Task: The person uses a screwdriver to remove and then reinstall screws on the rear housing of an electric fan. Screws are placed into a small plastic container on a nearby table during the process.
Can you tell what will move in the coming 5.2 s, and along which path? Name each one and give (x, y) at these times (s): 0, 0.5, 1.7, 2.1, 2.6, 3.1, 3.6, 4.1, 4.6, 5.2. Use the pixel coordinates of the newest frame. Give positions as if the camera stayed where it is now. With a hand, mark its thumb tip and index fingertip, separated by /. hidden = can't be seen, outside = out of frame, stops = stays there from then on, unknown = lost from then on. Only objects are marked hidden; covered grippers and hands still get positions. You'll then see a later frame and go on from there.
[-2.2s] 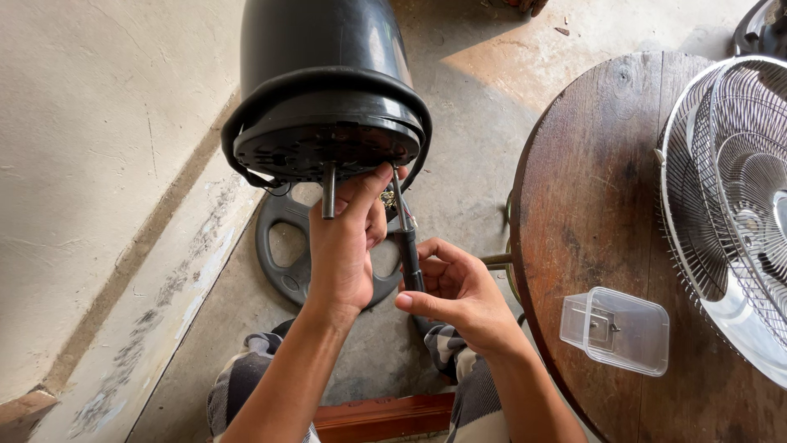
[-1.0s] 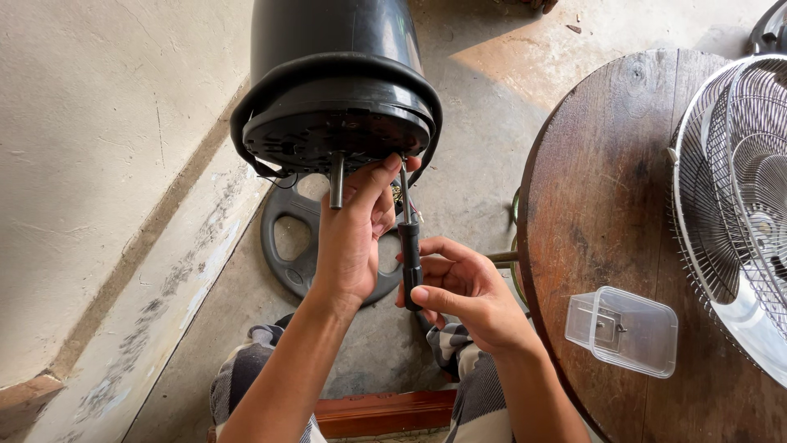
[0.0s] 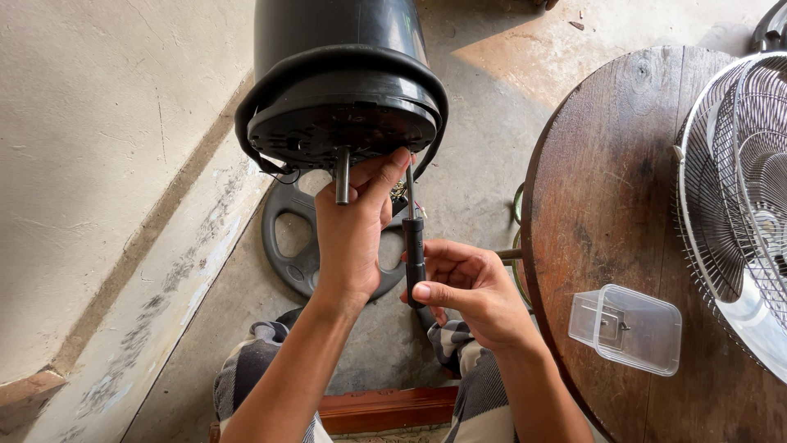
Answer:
right hand: (419, 287)/(409, 254) (416, 288)/(412, 253) (427, 288)/(408, 258) (423, 291)/(413, 260) (420, 297)/(414, 261) (416, 299)/(415, 262) (419, 297)/(419, 271) (427, 286)/(413, 262) stops

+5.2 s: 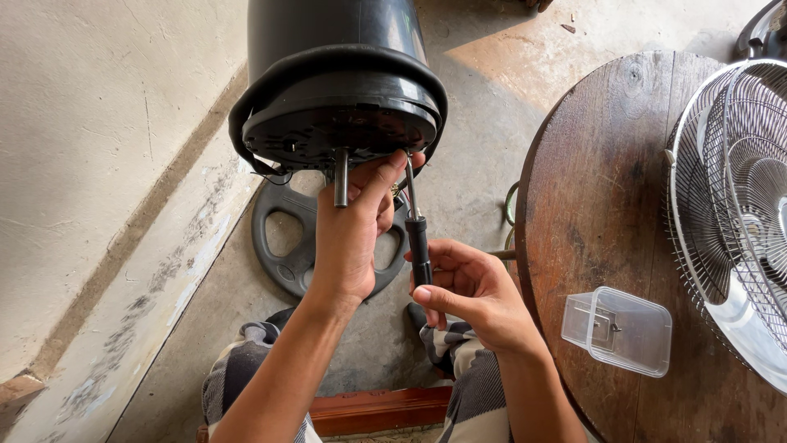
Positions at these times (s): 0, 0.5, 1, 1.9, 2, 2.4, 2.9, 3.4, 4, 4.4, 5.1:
black-handled screwdriver: (417, 236) (419, 237) (415, 237) (417, 260) (433, 262) (468, 246) (471, 247) (475, 242) (481, 244) (487, 245) (502, 257)
small metal screw: (408, 154) (408, 155) (409, 156) (401, 180) (391, 186) (394, 240) (423, 252) (436, 260) (455, 271) (458, 273) (463, 275)
left hand: (401, 160)/(417, 162) (403, 162)/(418, 163) (398, 160)/(420, 165) (388, 183)/(412, 196) (379, 189)/(403, 197) (382, 241)/(402, 253) (414, 258)/(425, 263) (430, 263)/(430, 281) (444, 279)/(455, 256) (440, 280)/(462, 265) (456, 280)/(457, 266)
right hand: (419, 291)/(410, 256) (416, 303)/(409, 270) (420, 286)/(412, 266) (422, 304)/(413, 278) (431, 306)/(418, 279) (448, 282)/(448, 269) (443, 267)/(430, 246) (446, 260)/(433, 258) (461, 268)/(447, 261) (463, 267)/(449, 267) (467, 273)/(454, 270)

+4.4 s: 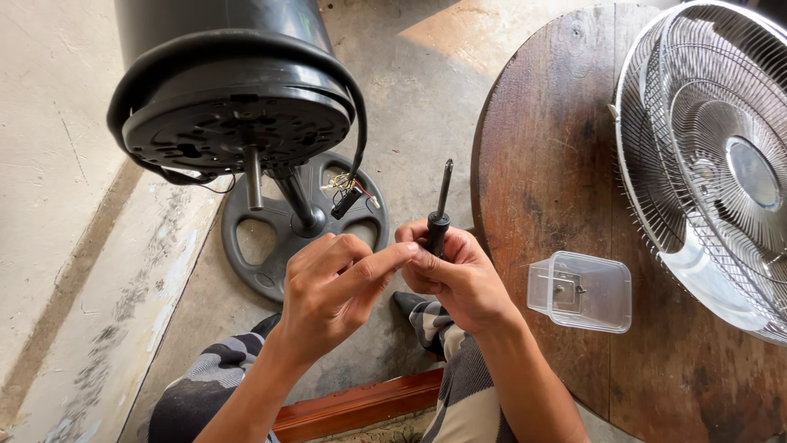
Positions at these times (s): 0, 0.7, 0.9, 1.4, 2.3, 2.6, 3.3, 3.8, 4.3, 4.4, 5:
black-handled screwdriver: (438, 224) (454, 234) (445, 242) (462, 237) (440, 220) (439, 223) (366, 257) (335, 250) (275, 240) (276, 239) (300, 241)
black fan motor housing: (231, 76) (231, 76) (231, 76) (231, 76) (231, 76) (231, 76) (231, 76) (231, 76) (231, 76) (231, 76) (219, 89)
small metal screw: (408, 254) (412, 255) (399, 257) (409, 244) (380, 250) (369, 252) hidden hidden hidden hidden hidden
left hand: (393, 264)/(407, 246) (406, 262)/(400, 247) (392, 264)/(382, 251) (376, 263)/(371, 244) (351, 248)/(346, 238) (349, 248)/(342, 239) (296, 229)/(292, 230) (213, 205)/(221, 208) (193, 194)/(193, 199) (207, 192)/(210, 191) (219, 188)/(222, 164)
right hand: (416, 249)/(405, 250) (420, 255)/(409, 253) (413, 259)/(402, 256) (424, 251)/(423, 239) (416, 231)/(412, 225) (416, 232)/(413, 228) (348, 266)/(347, 257) (321, 263)/(319, 257) (261, 258)/(271, 250) (261, 254)/(268, 249) (288, 259)/(286, 248)

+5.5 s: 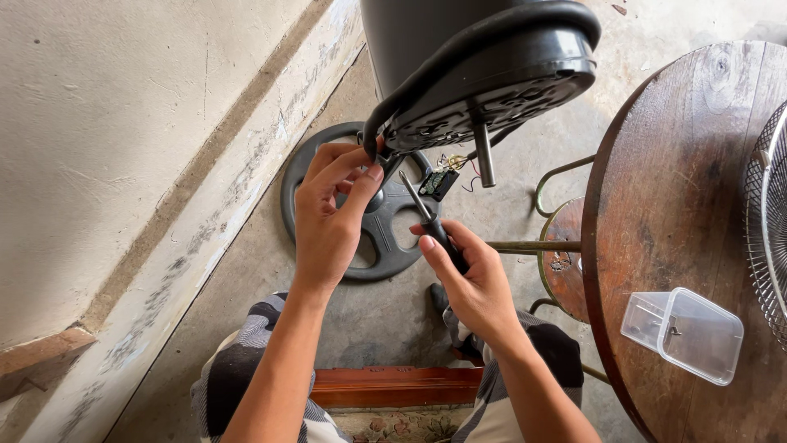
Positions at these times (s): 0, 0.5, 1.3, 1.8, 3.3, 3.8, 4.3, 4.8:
black fan motor housing: (473, 64) (468, 67) (456, 64) (443, 57) stops
left hand: (375, 171)/(385, 155) (380, 180)/(391, 171) (383, 178)/(394, 172) (419, 200)/(394, 169) (422, 195)/(389, 172) (421, 194)/(383, 171) (424, 199)/(419, 200) (417, 199)/(419, 196)
right hand: (424, 241)/(414, 232) (437, 237)/(423, 227) (440, 236)/(423, 229) (458, 238)/(428, 225) (448, 241)/(427, 225) (444, 241)/(426, 225) stops

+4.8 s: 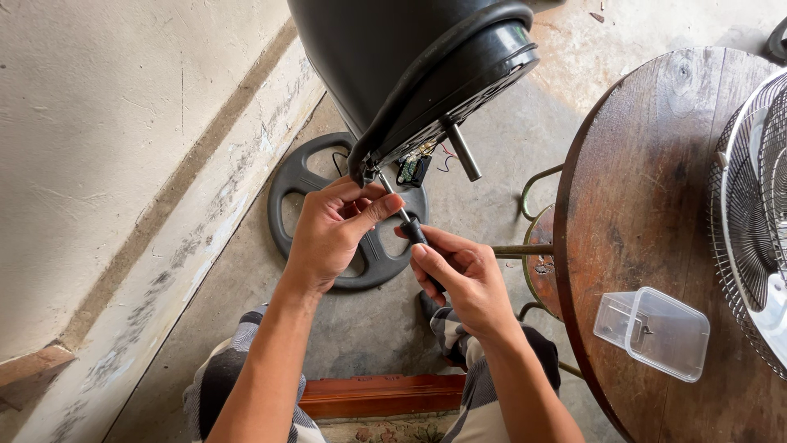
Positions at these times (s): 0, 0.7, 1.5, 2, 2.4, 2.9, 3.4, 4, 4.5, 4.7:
right hand: (419, 248)/(407, 228) (422, 248)/(399, 233) (427, 249)/(400, 243) (424, 254)/(401, 239) (422, 255)/(402, 239) (420, 257)/(402, 241) (419, 260)/(404, 240) (420, 265)/(410, 241) (425, 258)/(402, 243) (436, 258)/(399, 244)

